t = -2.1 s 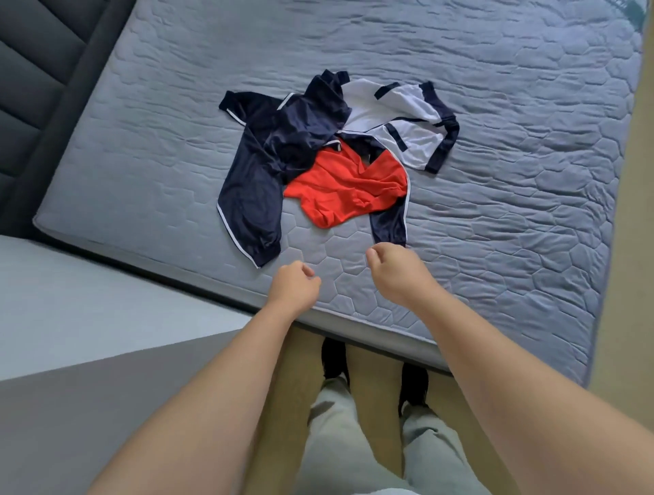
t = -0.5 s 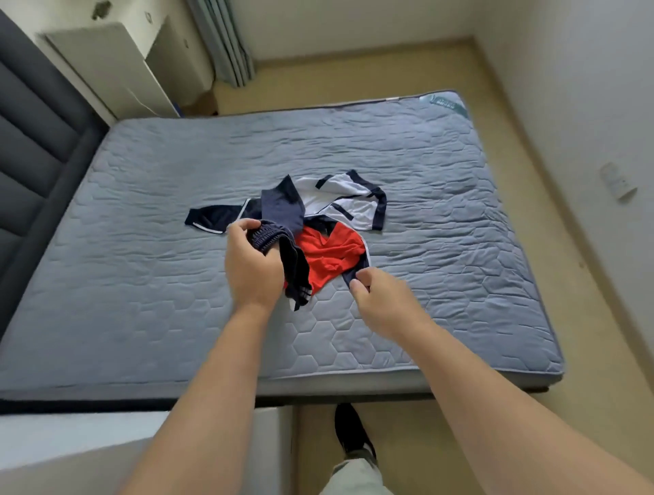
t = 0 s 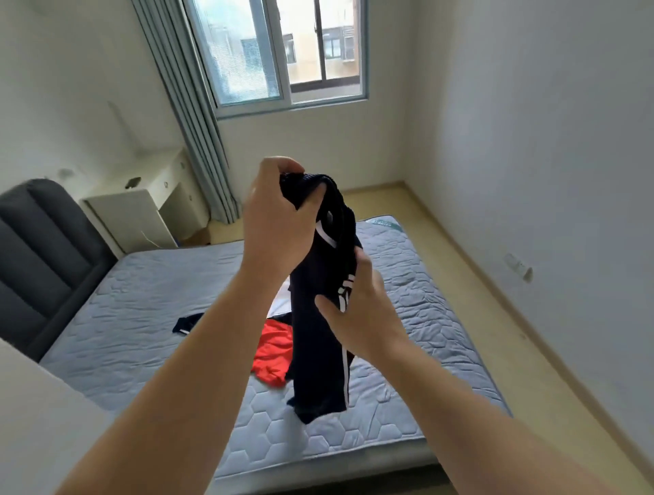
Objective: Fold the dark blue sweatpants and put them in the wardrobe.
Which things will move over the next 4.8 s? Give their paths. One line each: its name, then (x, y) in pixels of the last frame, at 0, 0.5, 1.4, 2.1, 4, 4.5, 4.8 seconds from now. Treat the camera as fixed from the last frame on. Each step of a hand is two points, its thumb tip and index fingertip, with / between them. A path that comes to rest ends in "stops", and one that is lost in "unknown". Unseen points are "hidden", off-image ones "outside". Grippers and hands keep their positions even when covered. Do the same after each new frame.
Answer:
dark blue sweatpants: (321, 296) (442, 296) (500, 277) (492, 300) (519, 290) (526, 308) (532, 311)
left hand: (318, 185)/(301, 172) (399, 133)/(399, 123) (451, 152)/(489, 131) (433, 153)/(428, 145) unknown
right hand: (319, 297)/(353, 245) (534, 168)/(559, 155) outside (649, 167)/outside (626, 49)/(608, 54) (650, 76)/outside outside/(625, 126)

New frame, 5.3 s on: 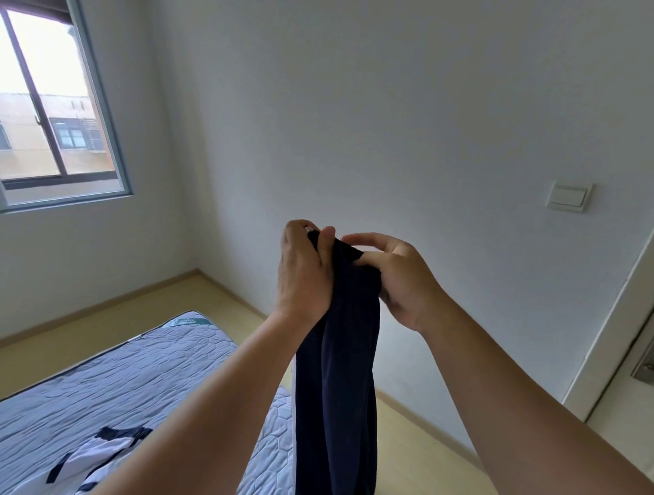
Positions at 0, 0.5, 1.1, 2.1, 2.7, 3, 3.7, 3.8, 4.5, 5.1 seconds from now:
dark blue sweatpants: (338, 367) (324, 366) (305, 380) (250, 346) (280, 300) (280, 292) (214, 274) (203, 259) (224, 358) (249, 422)
left hand: (324, 227)/(314, 235) (332, 235)/(333, 242) (288, 234)/(292, 240) (231, 268)/(230, 269) (246, 262)/(250, 266) (238, 263)/(247, 272) (169, 221)/(170, 213) (163, 213)/(165, 205) (232, 406)/(229, 398) outside
right hand: (355, 264)/(340, 243) (335, 238)/(370, 277) (316, 275)/(346, 290) (257, 267)/(265, 273) (285, 249)/(284, 257) (276, 244)/(272, 257) (200, 215)/(200, 213) (198, 210)/(197, 208) (260, 382)/(253, 386) (306, 475)/(302, 485)

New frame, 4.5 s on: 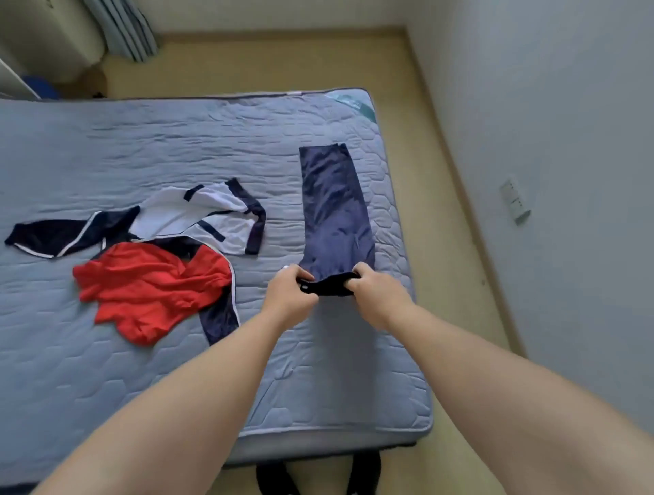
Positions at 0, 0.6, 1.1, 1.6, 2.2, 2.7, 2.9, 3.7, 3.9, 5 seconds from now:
dark blue sweatpants: (335, 219) (339, 293) (339, 318) (343, 308) (345, 287) (340, 257) (336, 252) (340, 256) (344, 255) (347, 273)
left hand: (309, 300)/(312, 284) (321, 396)/(306, 378) (325, 450)/(309, 437) (375, 386)/(362, 387) (379, 374)/(381, 369) (365, 286)/(361, 288) (368, 286)/(365, 283) (370, 287)/(374, 282) (375, 285)/(378, 281) (326, 216)/(338, 225)
right hand: (364, 294)/(353, 288) (362, 401)/(352, 401) (370, 466)/(362, 467) (387, 345)/(379, 338) (410, 323)/(388, 316) (379, 231)/(378, 236) (363, 202)/(364, 201) (350, 190)/(342, 184) (359, 189)/(361, 190) (370, 238)/(366, 235)

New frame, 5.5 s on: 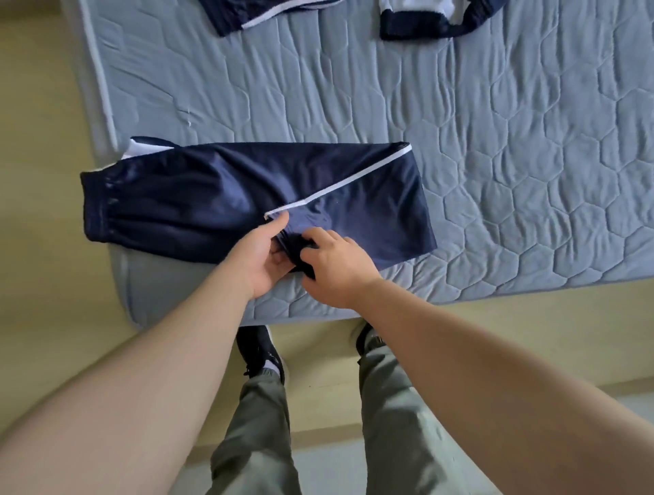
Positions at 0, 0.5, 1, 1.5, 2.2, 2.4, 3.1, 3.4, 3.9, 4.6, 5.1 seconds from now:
dark blue sweatpants: (271, 199) (237, 212) (225, 209) (215, 201) (217, 206) (210, 205) (203, 212) (216, 214) (259, 201) (293, 206) (285, 201)
left hand: (290, 213)/(300, 226) (170, 214)/(176, 216) (119, 208)/(104, 216) (82, 197)/(82, 202) (101, 194)/(104, 197) (98, 187)/(101, 186) (101, 185)/(95, 186) (131, 188)/(122, 182) (264, 206)/(249, 194) (259, 200)/(231, 209) (246, 197)/(236, 200)
right hand: (306, 274)/(307, 262) (251, 264)/(255, 244) (191, 244)/(203, 230) (184, 217)/(195, 205) (258, 203)/(261, 194) (214, 203)/(220, 199) (187, 172)/(175, 152) (191, 190)/(176, 191) (283, 140)/(257, 178) (340, 195)/(353, 176) (323, 177)/(336, 183)

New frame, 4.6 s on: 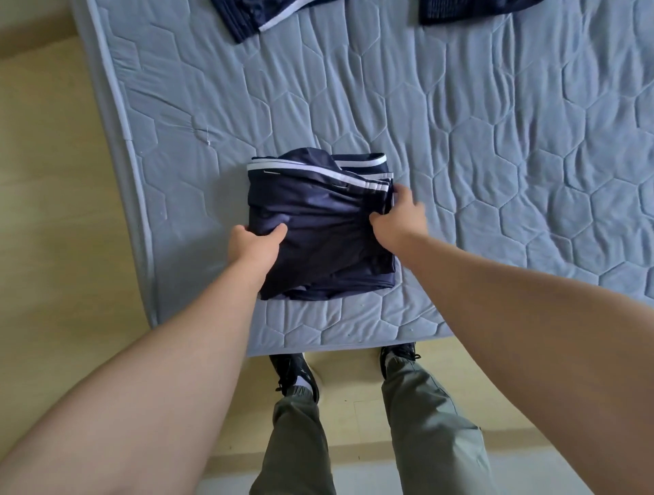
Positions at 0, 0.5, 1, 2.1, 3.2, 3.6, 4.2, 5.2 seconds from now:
left hand: (286, 222)/(257, 232) (271, 226)/(260, 228) unknown
right hand: (375, 214)/(390, 189) (356, 199)/(371, 203) unknown

